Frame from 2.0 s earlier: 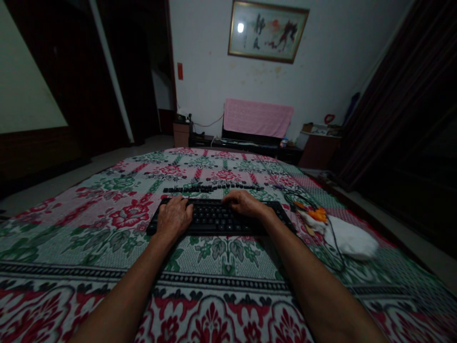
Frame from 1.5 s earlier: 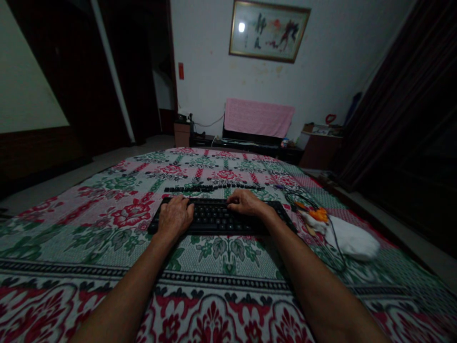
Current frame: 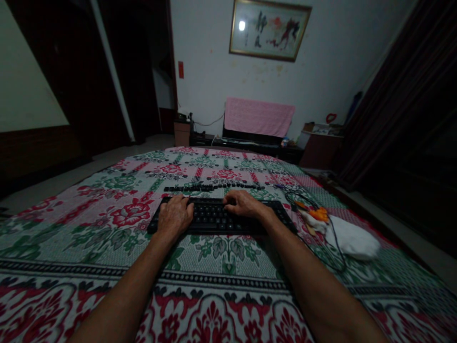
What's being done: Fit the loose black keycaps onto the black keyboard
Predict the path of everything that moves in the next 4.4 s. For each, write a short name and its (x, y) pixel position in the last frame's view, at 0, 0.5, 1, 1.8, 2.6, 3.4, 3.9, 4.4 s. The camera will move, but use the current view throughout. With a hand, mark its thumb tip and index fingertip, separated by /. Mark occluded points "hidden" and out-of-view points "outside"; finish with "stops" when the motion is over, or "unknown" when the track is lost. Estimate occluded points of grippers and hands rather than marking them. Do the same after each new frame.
black keycap: (224, 201) (225, 201) (226, 199) (228, 198) (226, 198) (234, 194) stops
right hand: (229, 207)/(225, 206) (226, 199)/(226, 203) (226, 196)/(228, 201) (228, 193)/(226, 197) (229, 202)/(226, 197) (236, 193)/(234, 193) (235, 196)/(234, 196) (235, 196)/(233, 198)

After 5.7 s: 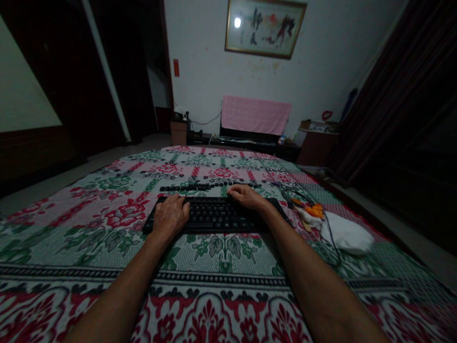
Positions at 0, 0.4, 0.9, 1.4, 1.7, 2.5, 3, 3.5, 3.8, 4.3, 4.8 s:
right hand: (231, 193)/(227, 196) (228, 197)/(224, 199) (232, 199)/(225, 200) (226, 199)/(223, 201) (227, 200)/(225, 203) stops

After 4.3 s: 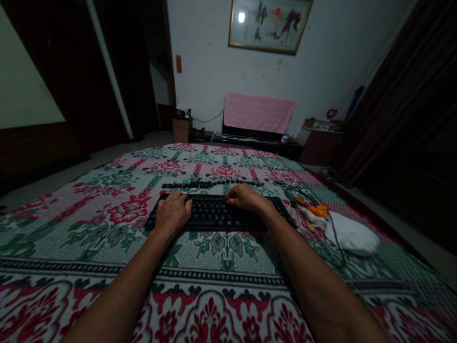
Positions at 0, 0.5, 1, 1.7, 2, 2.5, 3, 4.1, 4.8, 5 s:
black keycap: hidden hidden hidden hidden hidden (213, 183) (213, 184) (224, 194) stops
left hand: (190, 200)/(188, 199) (191, 201)/(188, 199) (191, 201)/(188, 198) (187, 198)/(187, 195) (170, 192)/(172, 190) stops
right hand: (230, 202)/(226, 202) (230, 201)/(226, 203) (230, 201)/(227, 204) (231, 197)/(225, 197) (231, 195)/(225, 196) (215, 187)/(211, 180) (215, 187)/(211, 183) (227, 196)/(224, 194) (228, 198)/(223, 199) (227, 200)/(223, 199)

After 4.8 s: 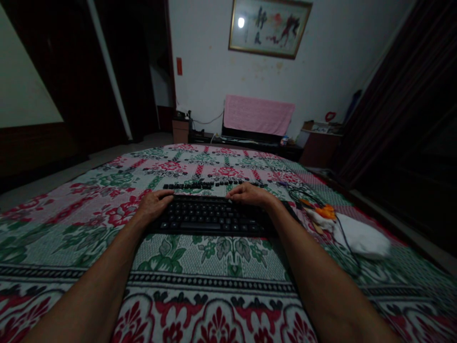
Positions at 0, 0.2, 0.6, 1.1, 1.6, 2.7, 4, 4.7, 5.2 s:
left hand: (171, 196)/(173, 192) (171, 196)/(173, 192) (171, 197)/(174, 192) (171, 196)/(174, 192) (171, 196)/(174, 193) (171, 197)/(174, 193) (171, 196)/(174, 193) (179, 197)/(182, 195) (179, 197)/(182, 195)
right hand: (232, 199)/(227, 200) (232, 201)/(227, 201) (229, 202)/(223, 203) (228, 202)/(228, 204) (231, 201)/(224, 203) (228, 205)/(223, 203) (232, 197)/(228, 199) (229, 204)/(227, 202) (216, 189)/(209, 183)

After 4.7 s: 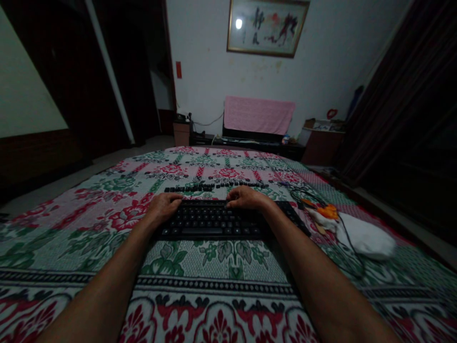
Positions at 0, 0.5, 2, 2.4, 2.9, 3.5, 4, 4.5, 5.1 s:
black keycap: hidden (213, 187) (227, 186) (232, 194) (231, 189) (230, 195) stops
right hand: (230, 206)/(228, 204) (217, 192)/(210, 186) (229, 189)/(228, 190) (233, 199)/(232, 201) (233, 189)/(227, 186) (233, 195)/(228, 193) (232, 196)/(230, 196) stops

